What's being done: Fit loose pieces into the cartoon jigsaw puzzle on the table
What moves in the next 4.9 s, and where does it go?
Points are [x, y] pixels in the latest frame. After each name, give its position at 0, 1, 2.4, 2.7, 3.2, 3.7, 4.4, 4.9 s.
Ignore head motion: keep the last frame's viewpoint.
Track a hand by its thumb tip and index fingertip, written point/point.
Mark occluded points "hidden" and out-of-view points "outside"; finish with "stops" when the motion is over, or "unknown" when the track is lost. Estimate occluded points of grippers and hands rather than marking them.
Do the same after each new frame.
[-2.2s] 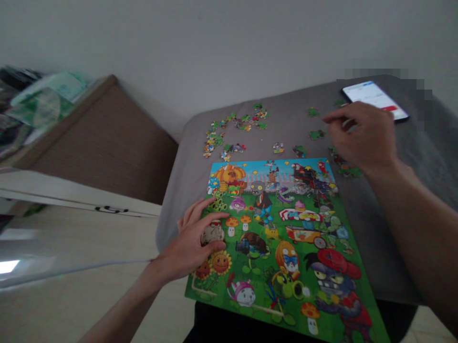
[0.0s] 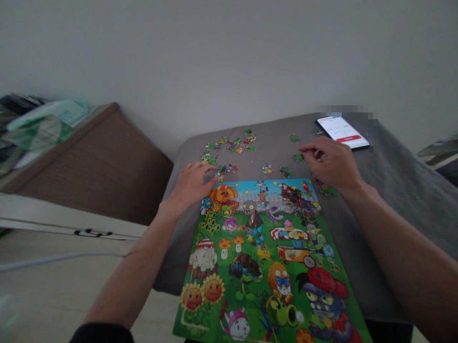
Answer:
purple and red jigsaw piece: [232, 169] [295, 216] [322, 290] [322, 290] [323, 291] [322, 291] [315, 292] [315, 292]
green patterned jigsaw piece: [328, 191] [328, 191] [328, 191] [328, 191] [328, 191] [328, 191] [329, 190] [256, 218]
left hand: [218, 177]/[217, 171] [291, 213]/[289, 214] [298, 297]/[314, 284] [299, 298]/[317, 288] [304, 301]/[315, 290] [304, 297]/[313, 289] [244, 184]/[249, 183] [242, 240]/[259, 201]
right hand: [308, 153]/[298, 154] [308, 151]/[295, 152] [310, 148]/[296, 150] [310, 148]/[297, 150] [311, 147]/[298, 150] [332, 136]/[317, 135] [332, 197]/[336, 191] [262, 223]/[252, 222]

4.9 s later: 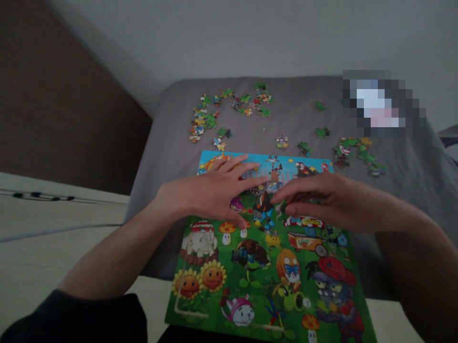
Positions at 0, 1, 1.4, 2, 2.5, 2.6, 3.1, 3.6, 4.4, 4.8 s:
green patterned jigsaw piece: [278, 206] [284, 232] [285, 233] [279, 235] [275, 223] [275, 224] [273, 226] [281, 213] [284, 213] [278, 234]
left hand: [244, 223]/[268, 181] [271, 257]/[290, 208] [270, 249]/[285, 205] [270, 244]/[283, 195] [267, 233]/[280, 191] [267, 233]/[279, 192] [267, 237]/[280, 195] [271, 224]/[281, 184] [264, 245]/[283, 198] [261, 246]/[280, 200]
right hand: [284, 212]/[268, 209] [286, 235]/[286, 238] [288, 236]/[288, 240] [284, 234]/[284, 237] [277, 225]/[278, 224] [277, 225]/[278, 224] [275, 227]/[277, 227] [286, 216]/[285, 215] [287, 217]/[286, 216] [281, 239]/[280, 241]

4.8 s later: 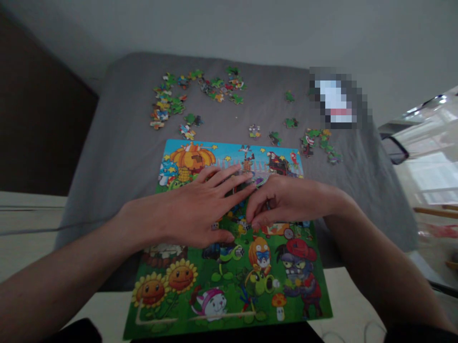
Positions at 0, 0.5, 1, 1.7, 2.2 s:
green patterned jigsaw piece: [248, 225] [244, 244] [241, 250] stops
right hand: [251, 230]/[251, 232] [247, 248]/[243, 250] [247, 252]/[242, 256] [245, 254]/[239, 262] [246, 256]/[246, 248]

